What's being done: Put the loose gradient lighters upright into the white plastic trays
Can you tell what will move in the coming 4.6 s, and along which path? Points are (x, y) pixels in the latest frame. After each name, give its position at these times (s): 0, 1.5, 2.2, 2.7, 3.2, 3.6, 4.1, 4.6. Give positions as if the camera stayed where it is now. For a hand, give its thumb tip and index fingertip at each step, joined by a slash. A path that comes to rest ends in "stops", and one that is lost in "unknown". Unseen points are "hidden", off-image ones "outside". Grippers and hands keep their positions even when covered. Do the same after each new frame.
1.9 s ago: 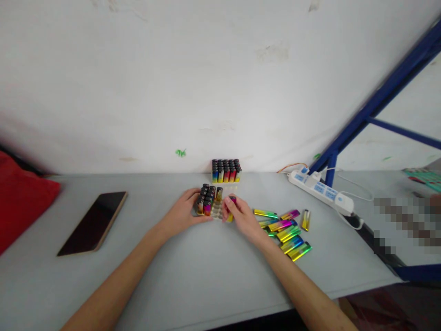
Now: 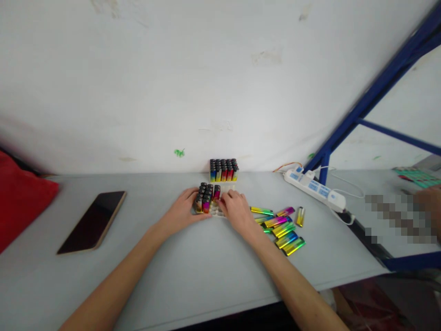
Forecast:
green-gold lighter: hidden (260, 210) (258, 206) (234, 197) (238, 203) (233, 200) (222, 203) (218, 197)
pink-gold lighter: (275, 222) (255, 195) (255, 191) stops
green-gold lighter: (294, 246) (270, 229) (275, 231) stops
green-gold lighter: (285, 231) (264, 217) (269, 218) stops
blue-gold lighter: (287, 239) (266, 223) (270, 224) stops
right hand: (218, 201)/(220, 202) (268, 202)/(263, 190) (264, 208)/(265, 205) (227, 184)/(229, 194) (227, 203)/(233, 212) (224, 196)/(231, 208) (216, 203)/(220, 206) (235, 194)/(237, 197)

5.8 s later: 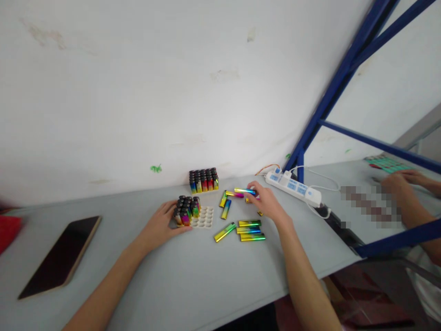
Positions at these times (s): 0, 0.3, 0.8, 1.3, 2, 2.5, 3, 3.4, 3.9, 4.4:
blue-gold lighter: (245, 191) (251, 187) (225, 199) (226, 207) (210, 212) (202, 213) stops
right hand: (244, 194)/(244, 192) (250, 179)/(251, 183) (218, 197)/(217, 205) (218, 200)/(225, 212) (202, 213)/(206, 218) (200, 219)/(206, 218) (239, 192)/(237, 189) (238, 201)/(233, 197) (229, 199)/(224, 199) (219, 190)/(219, 192)

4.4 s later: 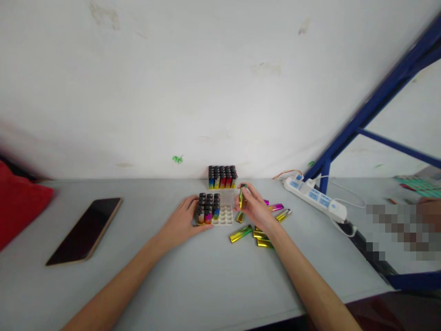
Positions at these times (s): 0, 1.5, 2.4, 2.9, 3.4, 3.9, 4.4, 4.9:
green-gold lighter: (242, 198) (223, 216) (217, 216) (208, 218) stops
pink-gold lighter: (264, 202) (264, 202) (264, 202) (264, 202) (262, 194) (238, 190) (237, 205) (226, 206)
left hand: (211, 224)/(205, 202) (212, 225)/(207, 203) (212, 223)/(205, 200) (202, 221)/(202, 203) (206, 224)/(203, 201) (206, 227)/(203, 203) stops
right hand: (242, 188)/(238, 190) (222, 216)/(223, 219) (214, 222)/(224, 223) (268, 200)/(268, 198) (259, 193)/(261, 193) (231, 186)/(230, 195) (227, 199)/(233, 211) (222, 203)/(226, 212)

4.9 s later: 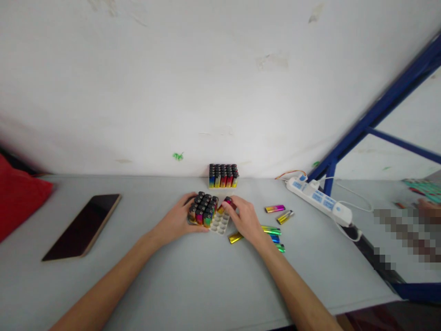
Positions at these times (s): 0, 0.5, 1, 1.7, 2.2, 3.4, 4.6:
green-gold lighter: (278, 247) (278, 247) (278, 247) (270, 245) (294, 228) (242, 207) (221, 207)
right hand: (222, 202)/(226, 212) (217, 209)/(220, 209) (271, 194)/(270, 194) (276, 248)/(274, 244) (294, 210)/(286, 210) (240, 189)/(233, 208) (216, 212)/(226, 216)

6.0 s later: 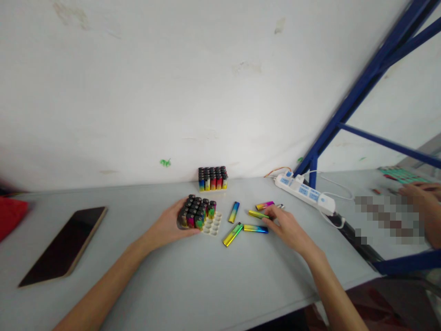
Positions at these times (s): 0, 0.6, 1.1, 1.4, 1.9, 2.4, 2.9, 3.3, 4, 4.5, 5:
green-gold lighter: (259, 215) (229, 196) (232, 206) (232, 208) (226, 209) (219, 213) (210, 215) stops
blue-gold lighter: (256, 229) (256, 229) (256, 229) (256, 229) (256, 229) (256, 229) (256, 229) (255, 228) (234, 190) (228, 210) (231, 208)
right hand: (262, 216)/(263, 217) (224, 188)/(223, 195) (223, 202)/(230, 215) (221, 203)/(231, 216) (219, 201)/(220, 212) (214, 215)/(220, 221) (211, 215)/(220, 223) (263, 231)/(260, 226) (228, 185)/(232, 193) (219, 206)/(227, 219) (220, 204)/(226, 216)

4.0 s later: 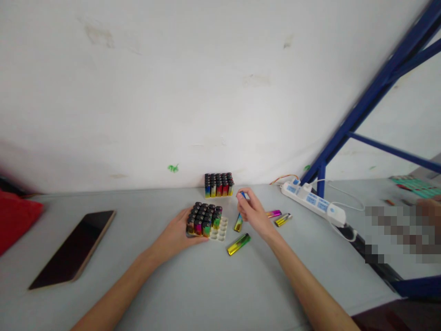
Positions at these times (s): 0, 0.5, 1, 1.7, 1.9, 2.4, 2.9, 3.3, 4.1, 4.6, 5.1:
blue-gold lighter: (243, 198) (236, 218) (239, 216) (222, 222) (218, 224) stops
pink-gold lighter: (273, 214) (273, 214) (273, 214) (273, 214) (273, 214) (273, 214) (270, 204) (246, 204) (243, 218) (234, 215) (222, 226)
right hand: (236, 192)/(239, 200) (225, 213)/(233, 226) (227, 210)/(233, 223) (217, 226)/(223, 231) (214, 228)/(220, 232) (221, 225)/(230, 232) (265, 207)/(270, 207) (246, 192)/(244, 200) (239, 205)/(243, 226) (228, 214)/(228, 221) (216, 232)/(220, 231)

